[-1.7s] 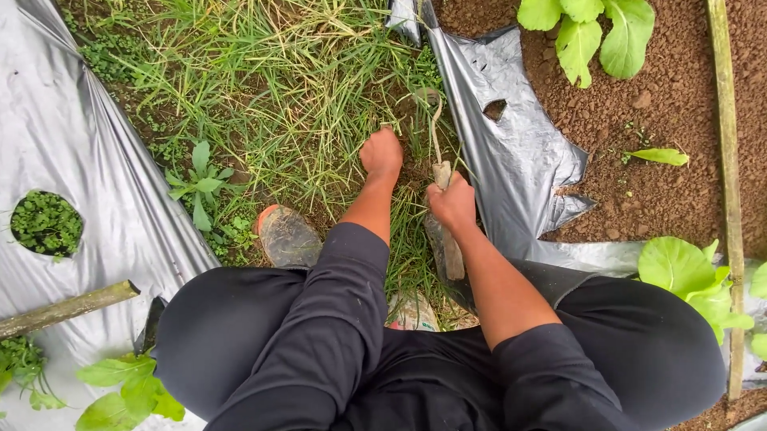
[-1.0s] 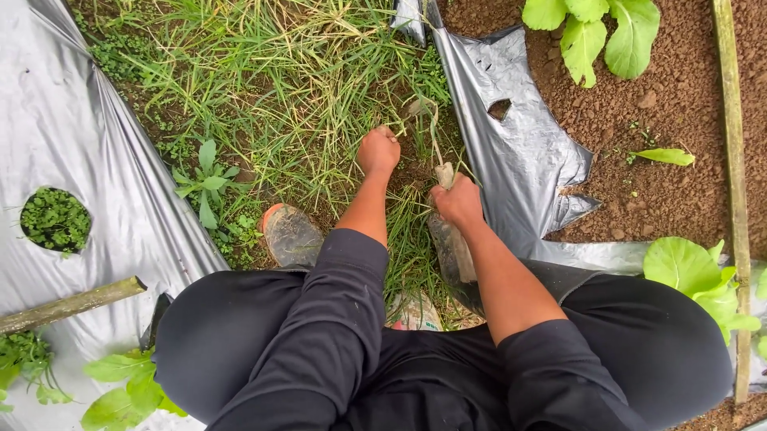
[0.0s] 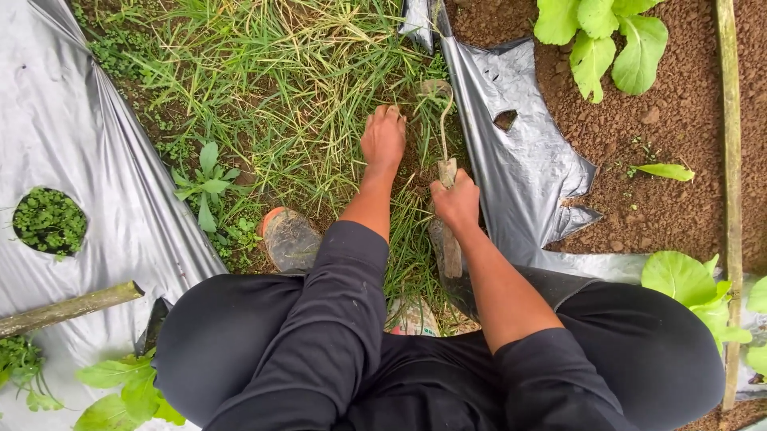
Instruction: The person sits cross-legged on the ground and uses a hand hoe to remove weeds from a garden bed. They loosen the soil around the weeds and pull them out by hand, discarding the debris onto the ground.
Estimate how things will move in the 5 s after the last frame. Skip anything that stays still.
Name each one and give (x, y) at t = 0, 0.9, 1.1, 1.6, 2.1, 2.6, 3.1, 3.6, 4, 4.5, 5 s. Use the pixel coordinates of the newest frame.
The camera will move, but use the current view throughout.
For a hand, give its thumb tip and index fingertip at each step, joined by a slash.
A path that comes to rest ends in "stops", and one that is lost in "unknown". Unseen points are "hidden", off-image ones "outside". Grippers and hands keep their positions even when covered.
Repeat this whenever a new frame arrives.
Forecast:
hand hoe with curved blade and wooden handle: (447, 169) (445, 167) (442, 170) (444, 168) (439, 167) (442, 160) (440, 163) (441, 166) (452, 166) (482, 173) (573, 252)
left hand: (403, 120)/(398, 114) (388, 132)/(390, 126) (392, 132)/(390, 133) (396, 136)/(390, 142) (392, 138)/(389, 135) (393, 142)/(389, 138) (389, 144)/(388, 139) (391, 151)/(387, 143) (400, 173)/(399, 169) (422, 233)/(418, 231) (429, 222)/(411, 221)
right hand: (439, 186)/(444, 184) (437, 182)/(450, 173) (434, 187)/(440, 185) (431, 185)/(438, 184) (437, 184)/(442, 185) (433, 178)/(442, 176) (436, 181)/(447, 177) (437, 186)/(444, 186) (445, 188)/(450, 189) (479, 207)/(500, 197) (590, 288)/(599, 248)

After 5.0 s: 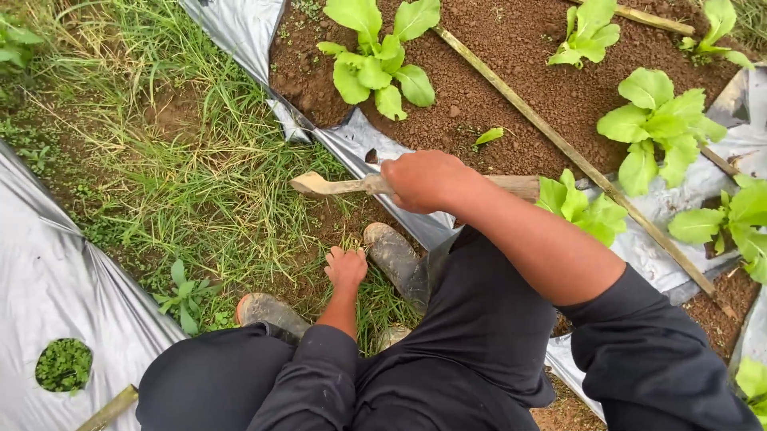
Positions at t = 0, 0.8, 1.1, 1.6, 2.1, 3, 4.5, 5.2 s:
hand hoe with curved blade and wooden handle: (379, 184) (386, 196) (382, 192) (371, 193) (369, 187) (379, 193) (368, 168) (384, 160)
tuft of grass weeds: hidden hidden hidden (344, 242) (350, 230) (331, 209) (352, 258) hidden
left hand: (360, 249)/(352, 258) (354, 263)/(349, 263) (348, 257)/(350, 266) (354, 253)/(342, 248) (351, 240)/(350, 238) (330, 221)/(323, 223) (349, 243)/(340, 242) (323, 205)/(319, 204)
right hand: (397, 198)/(399, 177) (406, 206)/(405, 190) (402, 201)/(400, 182) (386, 209)/(391, 188) (380, 200)/(390, 183) (385, 206)/(401, 193) (372, 184)/(390, 169) (388, 176)/(409, 164)

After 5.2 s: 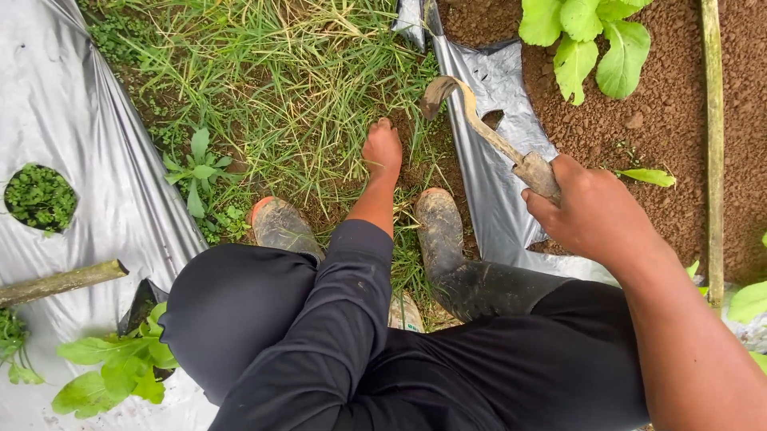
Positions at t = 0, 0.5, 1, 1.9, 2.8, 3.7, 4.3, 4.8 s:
hand hoe with curved blade and wooden handle: (535, 171) (523, 164) (518, 167) (499, 184) (512, 190) (455, 181) (404, 206) (407, 201)
left hand: (392, 132)/(388, 127) (388, 164)/(391, 163) (420, 162)/(413, 154) (394, 180)/(389, 185) (370, 177)/(357, 178) (360, 184)/(368, 194) (366, 183)/(368, 185) (363, 186)/(366, 187)
right hand: (528, 197)/(565, 198) (518, 191)/(554, 189) (513, 196)/(551, 192) (498, 215)/(534, 206) (510, 217)/(551, 209) (457, 208)/(481, 192) (397, 223)/(407, 219) (397, 218)/(412, 211)

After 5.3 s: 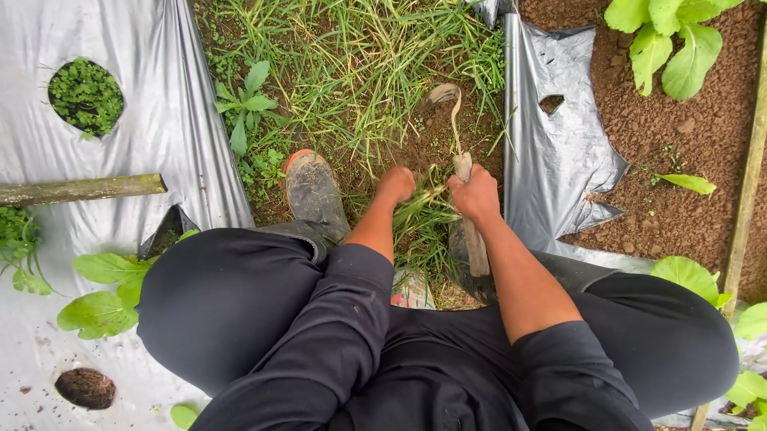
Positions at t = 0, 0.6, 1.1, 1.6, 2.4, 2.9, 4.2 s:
hand hoe with curved blade and wooden handle: (463, 165) (493, 160) (494, 155) (495, 154) (489, 150) (472, 148) (469, 148)
clump of long grass weeds: (419, 200) (439, 211) hidden hidden hidden hidden hidden
left hand: (412, 186)/(411, 193) (449, 147)/(443, 137) (421, 131)/(419, 127) (421, 143)/(422, 144) (456, 160)/(450, 157) (393, 118)/(383, 110) (397, 115)/(392, 117)
right hand: (452, 180)/(459, 184) (480, 174)/(485, 180) (482, 169)/(487, 176) (481, 168)/(486, 176) (475, 164)/(480, 172) (459, 161)/(465, 167) (457, 161)/(461, 167)

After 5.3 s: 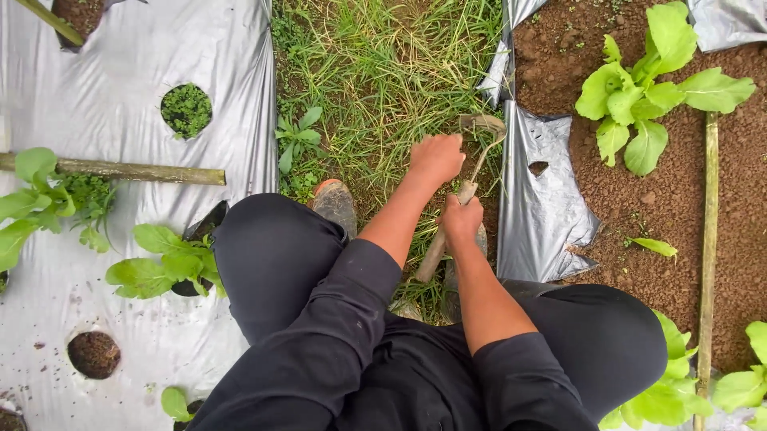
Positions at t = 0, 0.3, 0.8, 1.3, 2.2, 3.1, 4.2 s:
hand hoe with curved blade and wooden handle: (466, 190) (454, 187) (425, 176) (394, 150) (396, 137) (373, 165) (371, 161)
left hand: (461, 155)/(458, 149) (468, 90)/(458, 90) (338, 96)/(337, 95) (326, 123)/(322, 116) (331, 152)/(339, 147) (319, 159)/(323, 142) (337, 152)/(331, 157)
right hand: (451, 201)/(451, 204) (436, 197)/(440, 198) (409, 186)/(414, 183) (382, 160)/(385, 166) (385, 144)/(387, 149) (365, 175)/(371, 179) (362, 171)/(368, 178)

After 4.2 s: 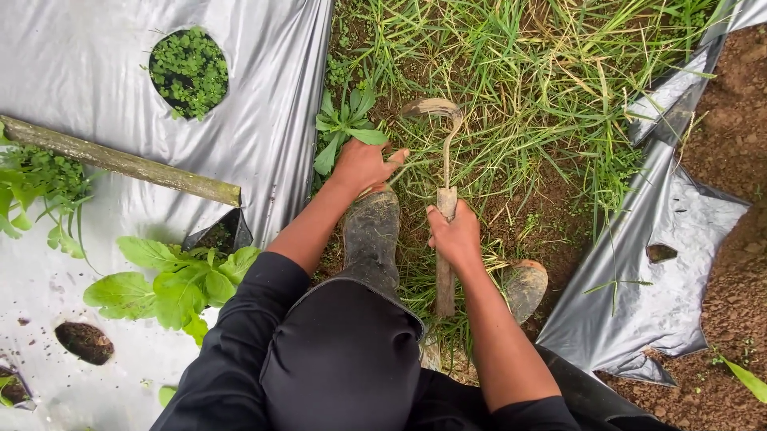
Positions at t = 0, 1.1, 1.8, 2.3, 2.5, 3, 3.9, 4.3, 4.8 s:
hand hoe with curved blade and wooden handle: (446, 200) (439, 201) (443, 199) (448, 195) (443, 200) (498, 195) (510, 210) (503, 214) (499, 217)
small grass weed sprig: hidden (377, 152) (376, 148) (376, 151) (378, 155) (434, 253) hidden hidden hidden
left hand: (399, 157)/(388, 155) (374, 163)/(370, 175) (374, 163)/(372, 169) (378, 165)/(371, 169) (374, 173)/(371, 176) (423, 262)/(417, 252) (416, 146)/(412, 140) (421, 152)/(419, 147) (427, 144)/(421, 154)
right hand: (432, 213)/(435, 220) (428, 217)/(433, 219) (431, 211)/(435, 212) (433, 204)/(435, 209) (431, 213)/(434, 213) (479, 210)/(482, 203) (492, 219)/(494, 222) (487, 223)/(488, 225) (481, 227)/(485, 229)

